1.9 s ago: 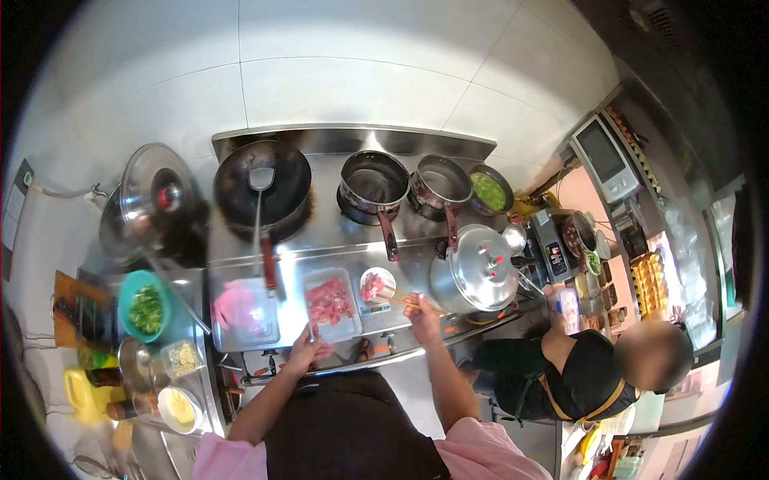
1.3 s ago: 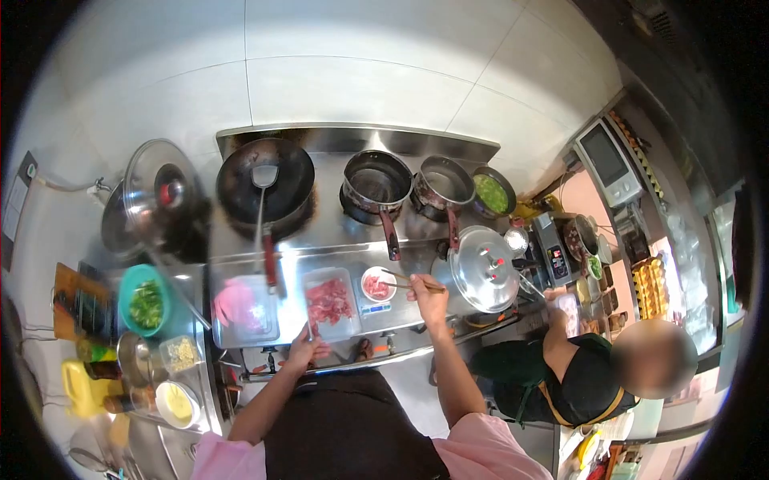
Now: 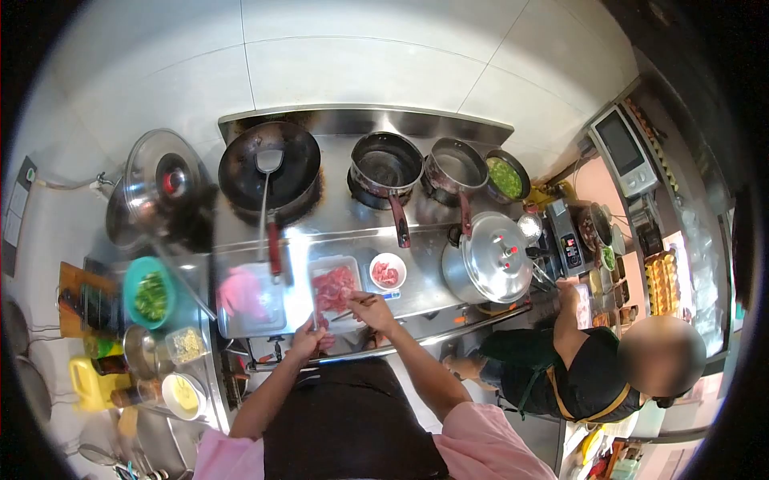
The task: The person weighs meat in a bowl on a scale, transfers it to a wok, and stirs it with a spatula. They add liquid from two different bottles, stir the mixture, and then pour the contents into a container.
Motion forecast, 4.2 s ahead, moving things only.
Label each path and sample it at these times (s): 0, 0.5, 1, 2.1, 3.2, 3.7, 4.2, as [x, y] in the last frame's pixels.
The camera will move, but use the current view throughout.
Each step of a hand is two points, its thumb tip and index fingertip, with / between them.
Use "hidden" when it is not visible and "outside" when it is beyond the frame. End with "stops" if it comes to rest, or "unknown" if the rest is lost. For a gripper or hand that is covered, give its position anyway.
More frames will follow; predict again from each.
wooden chopsticks: [358, 306] [348, 311] [367, 306] [432, 281] [444, 289] [450, 290] [430, 276]
translucent plastic lid: [254, 299] [254, 299] [254, 299] [254, 299] [254, 299] [258, 301] [298, 310]
left hand: [325, 330]/[319, 314] [323, 329]/[321, 320] [323, 332]/[318, 319] [316, 337]/[313, 330] [247, 328]/[250, 329] [246, 328]/[242, 321] [279, 344]/[277, 334]
right hand: [346, 305]/[346, 303] [345, 307]/[344, 308] [373, 298]/[367, 300] [444, 276]/[439, 276] [462, 288]/[458, 286] [461, 291]/[454, 287] [444, 287]/[438, 284]

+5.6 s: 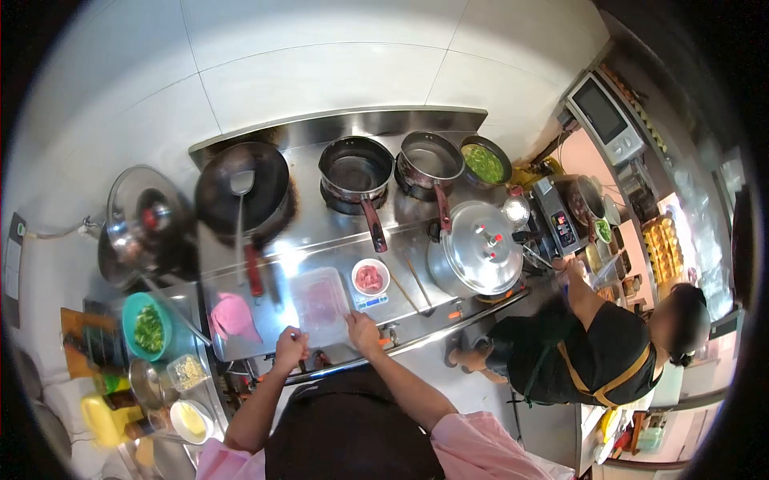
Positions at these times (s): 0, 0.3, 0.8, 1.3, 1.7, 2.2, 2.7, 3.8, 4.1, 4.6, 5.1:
clear plastic meat container: [321, 308] [323, 308] [325, 325] [380, 401] [480, 456] outside [546, 466] [545, 400] [550, 357] hidden hidden
translucent plastic lid: [320, 305] [322, 305] [329, 323] [393, 407] [491, 461] outside [559, 463] [557, 397] [557, 358] hidden hidden
steel fridge door: hidden hidden hidden hidden [551, 371] [551, 371] [555, 367] [550, 370] [550, 368] [554, 367] [565, 359]
left hand: [307, 337]/[300, 336] [317, 298]/[303, 274] [319, 299]/[304, 284] [368, 373]/[359, 372] [503, 431]/[488, 435] [527, 444]/[524, 443] [571, 395]/[564, 383] [549, 398]/[544, 399] [548, 399]/[543, 399] [551, 398]/[547, 396] [551, 438]/[548, 430]
right hand: [347, 315]/[351, 313] [345, 325]/[359, 318] [347, 331]/[357, 333] [429, 417]/[436, 396] [509, 475]/[506, 468] outside [557, 477]/[551, 474] [562, 405]/[551, 402] [564, 370]/[558, 363] [555, 356]/[552, 351] outside

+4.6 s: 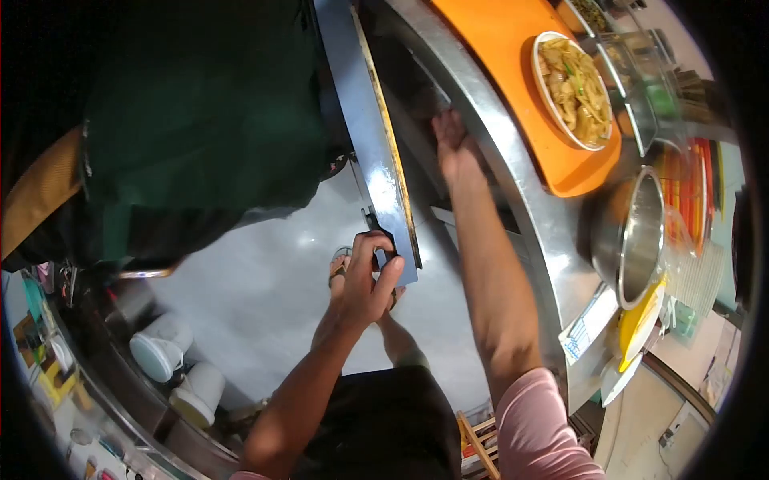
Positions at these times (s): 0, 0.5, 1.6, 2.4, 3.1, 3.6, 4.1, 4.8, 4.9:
steel fridge door: [370, 142] [410, 103] hidden hidden hidden hidden hidden hidden hidden
left hand: [398, 259]/[391, 247] [411, 399]/[407, 367] [127, 349]/[128, 344] [61, 283]/[63, 281] [67, 282]/[70, 276] [65, 330]/[67, 324] [65, 346]/[68, 341] [48, 326]/[50, 322] [43, 314]/[45, 311]
right hand: [460, 125]/[455, 116] [443, 408]/[441, 402] [86, 241]/[90, 238] unknown

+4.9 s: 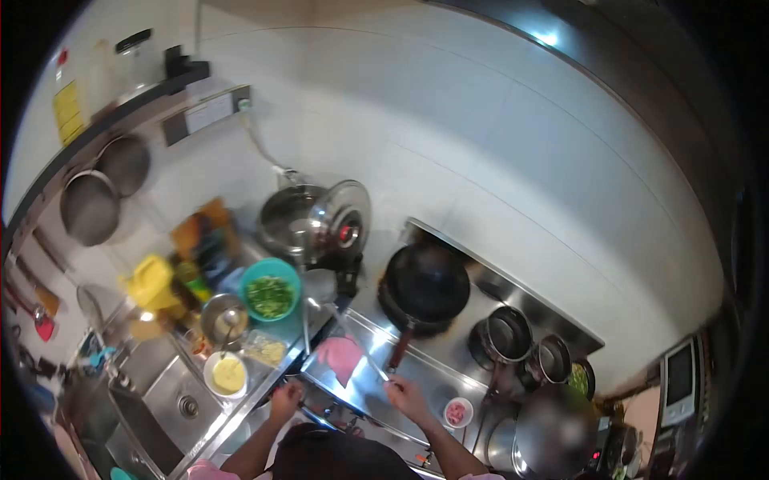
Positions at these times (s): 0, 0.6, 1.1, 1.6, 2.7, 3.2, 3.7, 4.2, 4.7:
long metal spatula: [345, 324] [447, 314] [459, 332] [374, 315] [298, 316] [260, 334] [406, 322] [446, 331] [450, 327]
small metal ladle: [225, 332] [225, 332] [225, 332] [217, 321] [217, 324] [209, 307] [376, 277] [444, 296] [431, 280]
left hand: [301, 392]/[299, 386] [312, 368]/[312, 363] [343, 368]/[343, 366] [201, 323]/[204, 323] [190, 330]/[198, 331] [177, 318]/[188, 321] [357, 279]/[362, 284] [446, 304]/[447, 302] [427, 282]/[426, 283]
right hand: [387, 386]/[385, 381] [449, 371]/[447, 372] [455, 402]/[454, 399] [402, 382]/[404, 374] [338, 371]/[341, 364] [296, 369]/[298, 366] [416, 381]/[420, 381] [436, 379]/[441, 373] [432, 376]/[436, 372]

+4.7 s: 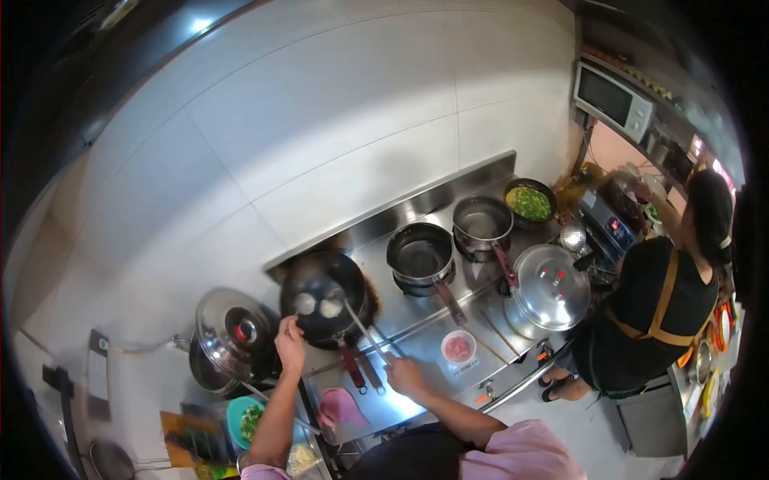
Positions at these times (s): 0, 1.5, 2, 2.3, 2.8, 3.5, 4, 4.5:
small white bowl: [458, 348] hidden [451, 350] [438, 372] [324, 437] [274, 328] [288, 293] [246, 368]
long metal spatula: [356, 319] [326, 334] [357, 309] [341, 311] [316, 319] [341, 320] [343, 326] [330, 318]
small metal ladle: [302, 308] hidden hidden hidden [253, 472] stops
portion of raw meat slices: [458, 349] hidden [467, 346] [456, 364] [363, 428] [344, 353] [334, 306] [331, 302]
left hand: [292, 321]/[296, 320] [328, 447]/[333, 442] [462, 353]/[447, 348] [446, 371]/[434, 369] [343, 439]/[337, 430] [294, 324]/[283, 321] [307, 302]/[293, 289] [263, 374]/[262, 369]
right hand: [386, 368]/[387, 360] [373, 371]/[373, 369] [407, 344]/[406, 336] [376, 319]/[384, 321] [342, 340]/[343, 345] [379, 358]/[375, 348] [366, 352]/[369, 357] [369, 342]/[364, 334]

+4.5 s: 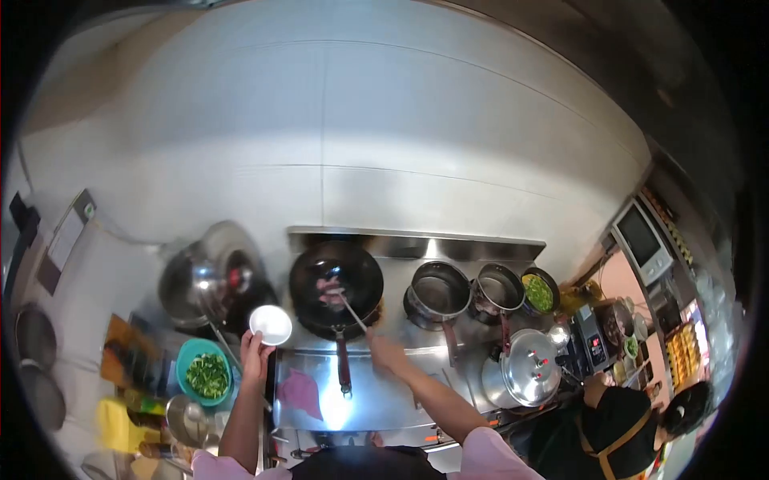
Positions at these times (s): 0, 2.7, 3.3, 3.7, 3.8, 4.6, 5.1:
small white bowl: [270, 325] hidden [389, 379] stops
long metal spatula: [350, 310] hidden hidden hidden hidden [351, 313] [335, 299]

